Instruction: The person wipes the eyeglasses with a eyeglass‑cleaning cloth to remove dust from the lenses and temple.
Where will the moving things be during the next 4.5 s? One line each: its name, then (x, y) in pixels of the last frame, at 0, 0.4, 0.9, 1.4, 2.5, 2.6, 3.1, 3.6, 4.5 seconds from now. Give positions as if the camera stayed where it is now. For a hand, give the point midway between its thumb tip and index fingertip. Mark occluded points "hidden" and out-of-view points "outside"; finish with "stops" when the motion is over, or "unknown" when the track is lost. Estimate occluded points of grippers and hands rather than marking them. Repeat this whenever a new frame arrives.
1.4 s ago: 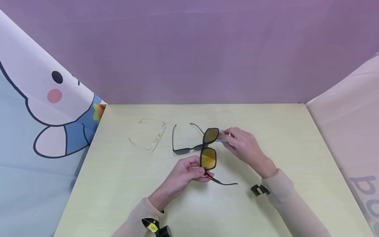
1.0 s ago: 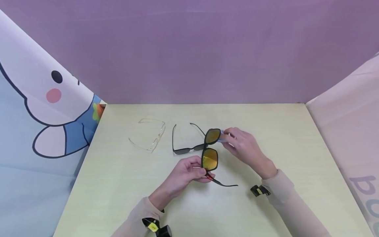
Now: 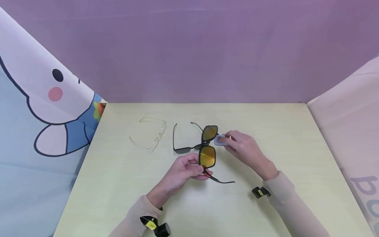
black sunglasses with orange mirrored lenses: (207, 145) (212, 148) (212, 148) (210, 145) (214, 154) (217, 157) stops
light blue cleaning cloth: (220, 140) (225, 138) (223, 140) (221, 140) (237, 134) (236, 133) (232, 141) stops
left hand: (205, 169) (209, 172) (211, 172) (208, 170) (207, 178) (207, 181) stops
right hand: (221, 143) (221, 141) (222, 142) (222, 142) (235, 130) (234, 130) (227, 136) stops

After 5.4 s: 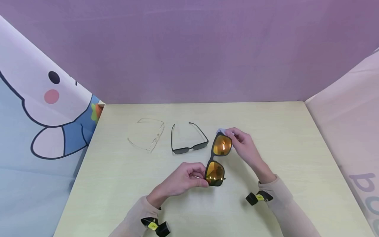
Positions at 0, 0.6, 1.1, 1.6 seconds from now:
light blue cleaning cloth: (226, 134) (227, 134) (231, 141) (233, 147)
right hand: (224, 134) (224, 134) (224, 137) (227, 143)

